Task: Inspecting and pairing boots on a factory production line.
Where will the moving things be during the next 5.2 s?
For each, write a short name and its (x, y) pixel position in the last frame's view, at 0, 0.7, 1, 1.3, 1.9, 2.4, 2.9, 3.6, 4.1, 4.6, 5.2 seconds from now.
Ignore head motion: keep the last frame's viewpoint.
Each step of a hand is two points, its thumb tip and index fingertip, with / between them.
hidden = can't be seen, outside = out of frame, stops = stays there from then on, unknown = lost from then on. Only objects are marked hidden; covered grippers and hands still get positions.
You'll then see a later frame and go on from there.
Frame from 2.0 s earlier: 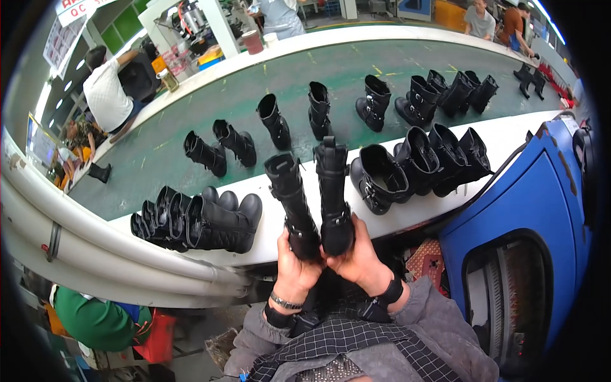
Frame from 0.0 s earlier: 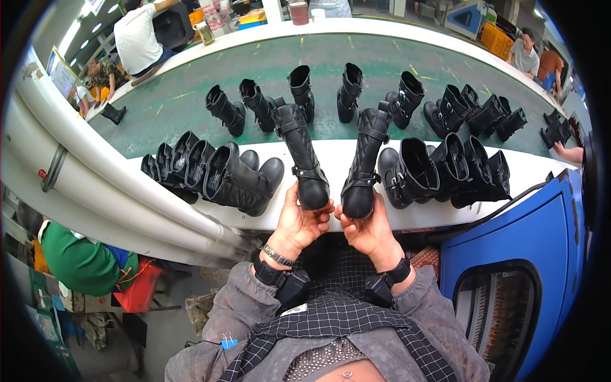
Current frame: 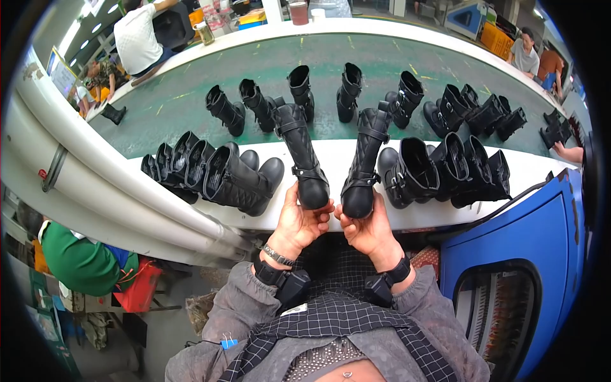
black buckled boot: (303, 158) (310, 164) (314, 160) (315, 152) (290, 214) (337, 174) (334, 173) (339, 166) (348, 161) (343, 163) (354, 157)
black buckled boot: (365, 162) (357, 167) (346, 162) (346, 152) (332, 183) (378, 169) (370, 167) (371, 167) (380, 171) (379, 171) (385, 168)
left hand: (293, 179)/(325, 195) (297, 187)/(325, 198) (299, 179)/(324, 189) (300, 170)/(326, 188) (310, 221)/(307, 205) (333, 213)/(327, 184) (341, 213)/(337, 189) (357, 210)/(346, 184) (361, 197)/(326, 167) (361, 194)/(325, 168) (370, 194)/(346, 172)
right hand: (374, 185)/(346, 196) (368, 185)/(336, 196) (365, 175)/(335, 185) (365, 162)/(339, 172) (362, 188)/(368, 190) (349, 210)/(366, 182) (344, 213)/(374, 175) (342, 216)/(372, 180) (423, 230)/(437, 219) (394, 195)/(447, 176) (431, 183)/(446, 171)

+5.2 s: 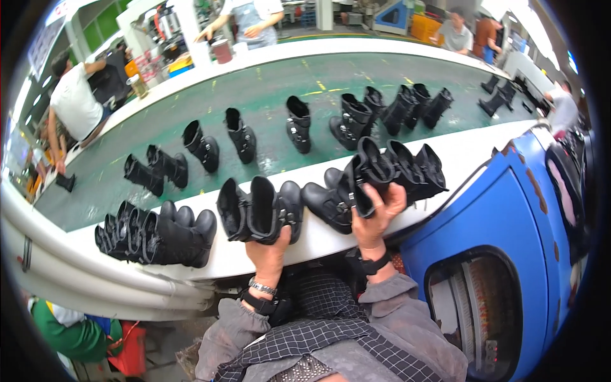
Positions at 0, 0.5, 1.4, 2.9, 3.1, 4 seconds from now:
black buckled boot: (236, 210) (303, 185) (329, 178) stops
black buckled boot: (274, 210) (327, 181) (364, 169) stops
black buckled boot: (336, 199) (378, 183) (408, 183) stops
black buckled boot: (368, 170) (400, 161) (420, 158) stops
black buckled boot: (144, 175) (144, 175) (144, 175) (199, 222) (221, 236) (212, 236)
black buckled boot: (168, 165) (168, 165) (168, 165) (231, 208) (260, 216) (270, 216)
left hand: (291, 227)/(266, 210) (340, 207)/(302, 190) (274, 239)/(265, 226) (210, 263)/(220, 226) (228, 275)/(218, 232) (244, 271)/(218, 263)
right hand: (356, 199)/(365, 185) (393, 181)/(403, 169) (156, 179)/(155, 156) (207, 229)/(207, 211) (238, 256)/(233, 232) (275, 248)/(295, 209)

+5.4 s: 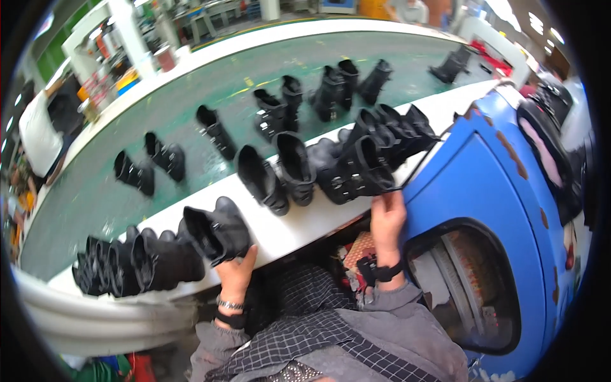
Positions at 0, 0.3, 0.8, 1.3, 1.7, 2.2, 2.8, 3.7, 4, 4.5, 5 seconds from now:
black buckled boot: (356, 172) (360, 172) (358, 173) (370, 166) stops
black buckled boot: (217, 232) (227, 228) (232, 227) (220, 219) (195, 235) (178, 246) (183, 251) (175, 262) (207, 290) (214, 289) (213, 290)
black buckled boot: (135, 173) (135, 173) (135, 173) (135, 173) (135, 173) (135, 173) (128, 171) (259, 208) (283, 247) stops
left hand: (256, 249)/(240, 234) (259, 248)/(238, 233) (259, 251)/(226, 229) (248, 236)/(223, 221) (221, 245)/(197, 233) (202, 251)/(186, 244) (203, 254)/(191, 248) (200, 262)/(189, 254) (218, 293)/(211, 280) (227, 292)/(220, 280) (226, 293)/(219, 279)
right hand: (377, 196)/(379, 188) (367, 181)/(370, 163) (369, 171)/(364, 155) (258, 239)/(258, 212) (205, 230)/(206, 213) (167, 212)/(170, 188) (120, 164)/(124, 158) (243, 236)/(246, 216) (274, 265)/(268, 255) (279, 264)/(267, 263) (277, 267)/(266, 264)

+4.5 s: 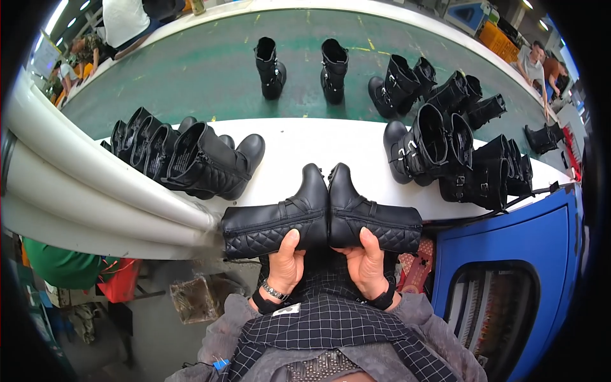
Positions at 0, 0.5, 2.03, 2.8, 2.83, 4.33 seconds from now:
black buckled boot: (280, 223) (279, 223) (300, 278) (282, 248) (280, 246) (301, 192)
black buckled boot: (370, 218) (371, 218) (338, 255) (347, 211) (346, 212) (369, 186)
left hand: (295, 232)/(290, 216) (294, 233)/(290, 215) (309, 227)/(331, 231) (302, 252)/(304, 231) (304, 250)/(306, 230) (276, 229)/(293, 217)
right hand: (366, 228)/(351, 221) (362, 230)/(350, 222) (366, 222)/(355, 213) (387, 231)/(367, 215) (386, 232)/(365, 215) (392, 227)/(373, 215)

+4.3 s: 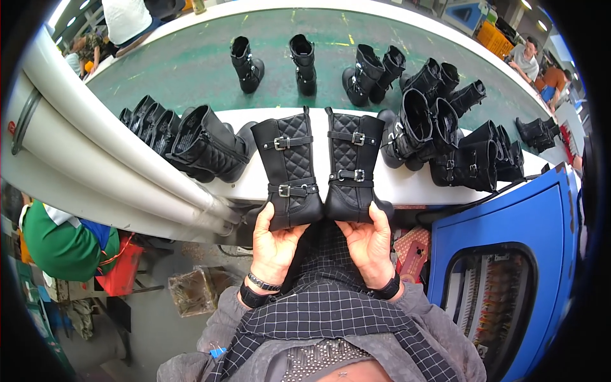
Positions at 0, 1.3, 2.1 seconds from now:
black buckled boot: (289, 172) (289, 169) (288, 186)
black buckled boot: (353, 167) (358, 166) (359, 180)
left hand: (266, 205)/(282, 196) (269, 208)/(280, 194) (279, 220)/(294, 190)

